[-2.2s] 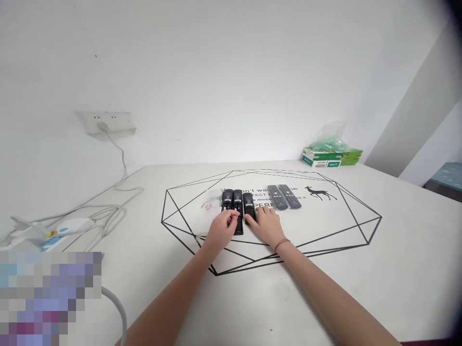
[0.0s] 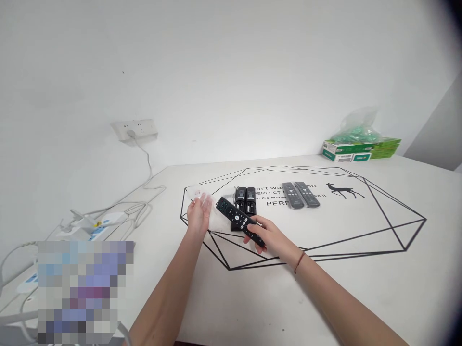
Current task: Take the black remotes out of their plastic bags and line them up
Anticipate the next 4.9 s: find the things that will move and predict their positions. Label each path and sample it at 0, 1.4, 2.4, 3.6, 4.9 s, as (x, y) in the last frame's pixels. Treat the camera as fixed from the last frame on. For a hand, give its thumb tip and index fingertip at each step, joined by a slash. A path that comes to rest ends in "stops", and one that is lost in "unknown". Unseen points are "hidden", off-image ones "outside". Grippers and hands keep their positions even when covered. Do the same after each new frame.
black remote control: (240, 222) (259, 200) (258, 197) (265, 199) (260, 196)
clear plastic bag: (200, 199) (249, 173) stops
left hand: (199, 198)/(200, 198) (251, 172)/(257, 177) (245, 171)/(251, 177) (251, 178)/(250, 171) (251, 175)/(253, 176)
right hand: (249, 225)/(246, 227) (262, 207)/(258, 205) (266, 204)/(259, 203) (277, 202)/(277, 213) (268, 207)/(264, 203)

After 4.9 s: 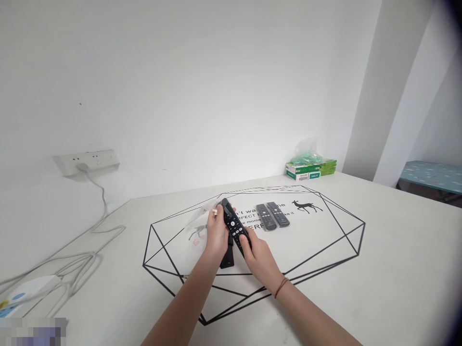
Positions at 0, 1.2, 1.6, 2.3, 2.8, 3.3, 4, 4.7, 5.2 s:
black remote control: (235, 226) (234, 227) (227, 234) (224, 225) (229, 213) (207, 207) (223, 213) (212, 214) (212, 214)
clear plastic bag: (219, 205) (223, 203) (217, 204) (218, 210) (229, 213) (211, 210) (226, 217) (218, 219) (217, 218)
left hand: (224, 205)/(226, 205) (229, 206)/(238, 214) (216, 197)/(222, 197) (221, 206)/(226, 209) (230, 207)/(235, 209) (210, 201)/(212, 199) (223, 205)/(225, 206) (211, 207)/(216, 206) (212, 207)/(216, 206)
right hand: (243, 237)/(239, 233) (242, 239)/(237, 230) (235, 243)/(230, 239) (233, 257)/(237, 222) (241, 241)/(241, 219) (249, 231)/(248, 224) (245, 236)/(246, 227) (252, 235)/(245, 226) (252, 237)/(244, 235)

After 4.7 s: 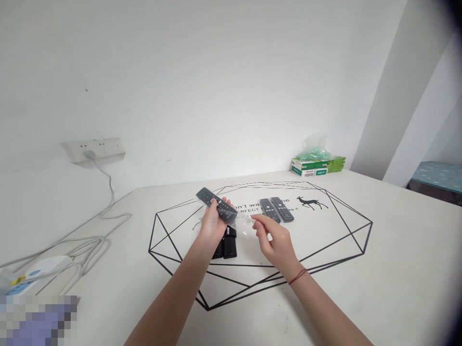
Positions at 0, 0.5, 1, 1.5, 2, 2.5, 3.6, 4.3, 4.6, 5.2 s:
black remote control: (217, 206) (216, 205) (234, 208) (247, 200) (252, 196) (257, 205) (287, 192) (292, 212) (293, 207) (295, 209)
clear plastic bag: (223, 210) (222, 210) (236, 213) (248, 203) (252, 198) (257, 205) (287, 192) (292, 212) (293, 207) (295, 209)
left hand: (216, 199)/(221, 198) (217, 199)/(221, 198) (237, 200)/(239, 201) (254, 214)/(255, 211) (254, 224)/(255, 202) (260, 223)/(265, 209) (246, 224)/(245, 216) (209, 233)/(209, 227) (209, 231)/(212, 228) (217, 227)/(223, 223)
right hand: (257, 228)/(251, 219) (258, 230)/(249, 227) (247, 235)/(246, 212) (254, 226)/(253, 211) (261, 225)/(256, 209) (267, 223)/(258, 209) (295, 205)/(294, 198) (302, 220)/(300, 221) (303, 215)/(300, 211) (228, 262)/(228, 236)

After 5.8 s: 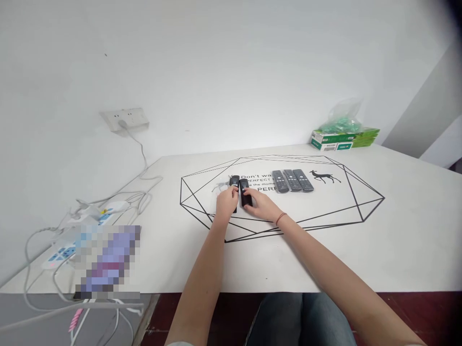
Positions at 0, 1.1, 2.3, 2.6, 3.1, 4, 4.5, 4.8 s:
black remote control: (243, 190) (246, 180) (236, 206) (236, 208) (244, 194) (239, 177) (250, 181) (252, 187)
clear plastic bag: hidden hidden (198, 185) (204, 182) (234, 179) (239, 178) (250, 182) (252, 187)
left hand: (234, 192)/(239, 190) (250, 190)/(245, 180) (197, 183)/(200, 182) (205, 181)/(210, 180) (237, 183)/(239, 183) (244, 184)/(244, 182) (260, 201)/(260, 187) (261, 204)/(262, 197)
right hand: (248, 207)/(243, 196) (252, 193)/(251, 187) (239, 209)/(242, 218) (238, 210)/(242, 219) (246, 197)/(248, 205) (250, 202)/(243, 187) (259, 203)/(252, 186) (259, 205)/(252, 190)

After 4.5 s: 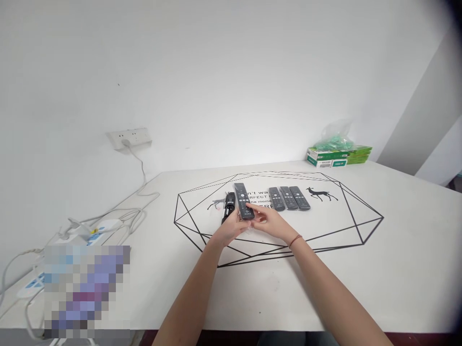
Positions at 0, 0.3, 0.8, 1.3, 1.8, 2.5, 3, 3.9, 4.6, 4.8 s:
black remote control: (244, 201) (247, 206) (246, 201) (255, 195) (241, 203) (247, 198) (257, 191) (307, 195) stops
clear plastic bag: (244, 201) (247, 206) (246, 201) (255, 195) (241, 203) (247, 198) (257, 191) (307, 195) stops
black battery cover: (224, 226) (224, 226) (224, 226) (224, 226) (224, 226) (224, 226) (224, 226) (224, 226) (228, 242) (236, 245)
left hand: (254, 222)/(254, 206) (255, 225)/(257, 217) (254, 220)/(252, 216) (250, 211)/(255, 216) (244, 206)/(244, 204) (246, 208)/(245, 206) (251, 213)/(242, 201) (218, 205)/(219, 202) (233, 213)/(228, 214) (238, 218)/(232, 213)
right hand: (253, 223)/(246, 205) (254, 226)/(246, 210) (257, 218)/(248, 206) (262, 212)/(255, 199) (256, 216)/(248, 204) (257, 214)/(248, 205) (262, 202)/(260, 209) (294, 196)/(296, 191) (233, 253)/(230, 237) (239, 255)/(235, 238)

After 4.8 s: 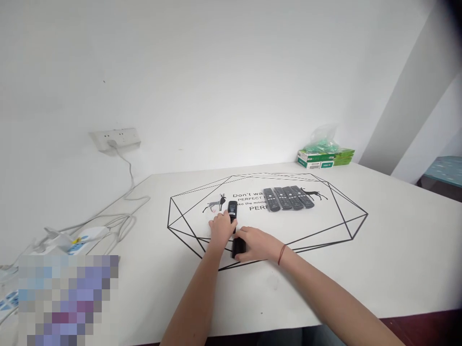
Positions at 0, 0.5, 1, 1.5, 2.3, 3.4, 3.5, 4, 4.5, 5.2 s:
black remote control: (232, 213) (234, 206) (237, 207) (253, 206) (233, 226) (228, 230) (224, 222) (238, 201) (245, 203) (250, 206)
clear plastic bag: (212, 209) (212, 209) (212, 209) (209, 209) (202, 207) (215, 204) (218, 209) (238, 200) (245, 206) (250, 205)
black battery cover: (239, 247) (240, 219) (239, 219) hidden hidden hidden hidden hidden hidden hidden
left hand: (235, 220)/(229, 215) (231, 206)/(238, 207) (231, 205)/(242, 205) (217, 211)/(213, 209) (199, 203)/(199, 208) (221, 205)/(221, 201) (218, 203)/(224, 202) (245, 210)/(246, 206) (252, 217)/(254, 207) (252, 220)/(253, 215)
right hand: (239, 257)/(234, 240) (244, 229)/(239, 214) (241, 230)/(237, 217) (252, 222)/(252, 216) (241, 233)/(245, 238) (238, 252)/(230, 226) (236, 244)/(235, 217) (249, 224)/(244, 209) (253, 221)/(247, 206) (258, 219)/(249, 208)

